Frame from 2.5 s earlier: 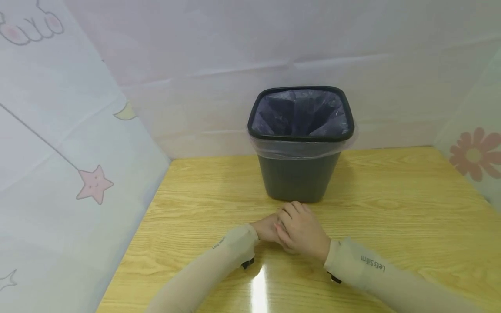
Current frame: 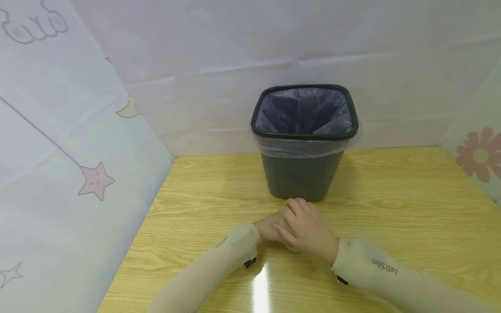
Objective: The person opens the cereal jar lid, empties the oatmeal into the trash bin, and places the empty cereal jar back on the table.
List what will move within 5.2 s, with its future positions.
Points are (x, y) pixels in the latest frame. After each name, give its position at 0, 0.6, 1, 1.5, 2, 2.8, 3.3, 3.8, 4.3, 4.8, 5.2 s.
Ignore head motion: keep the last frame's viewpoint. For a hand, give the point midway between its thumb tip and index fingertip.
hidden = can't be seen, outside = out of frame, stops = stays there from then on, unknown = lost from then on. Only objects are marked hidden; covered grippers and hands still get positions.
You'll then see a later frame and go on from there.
clear round jar lid: (292, 223) (293, 222) (294, 222) (293, 222) (293, 222) (293, 222) (293, 221) (293, 221) (293, 221) (294, 220) (305, 214)
right hand: (285, 220) (286, 218) (285, 221) (285, 218) (284, 219) (283, 221) (287, 217) (285, 221) (285, 225) (287, 220) (296, 212)

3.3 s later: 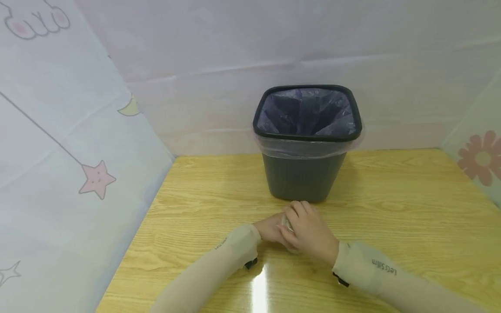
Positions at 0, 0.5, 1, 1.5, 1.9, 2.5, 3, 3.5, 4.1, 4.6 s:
clear round jar lid: (294, 223) (294, 223) (294, 223) (295, 222) (306, 216) (323, 210) (334, 215) (337, 220) (335, 223) (334, 226)
right hand: (288, 218) (286, 223) (286, 227) (288, 222) (298, 213) (315, 208) (327, 211) (330, 215) (328, 223) (328, 228)

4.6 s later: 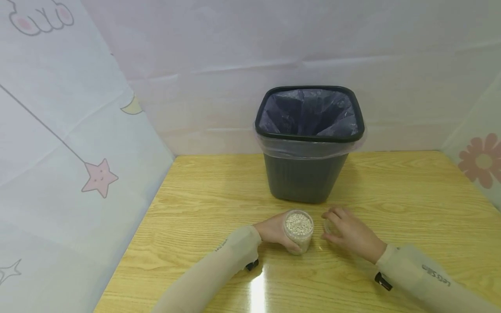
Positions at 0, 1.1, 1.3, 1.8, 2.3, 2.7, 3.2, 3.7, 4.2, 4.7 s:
clear jar of oatmeal: (298, 231) (298, 231) (298, 232) (298, 231) (298, 231) (298, 232) (297, 231) (291, 229) (286, 226) hidden
left hand: (311, 235) (311, 236) (311, 236) (311, 236) (311, 236) (311, 235) (311, 234) (305, 230) (301, 228) unknown
right hand: (328, 229) (328, 234) (328, 235) (328, 237) (328, 238) (329, 232) (338, 213) (367, 160) (375, 107) unknown

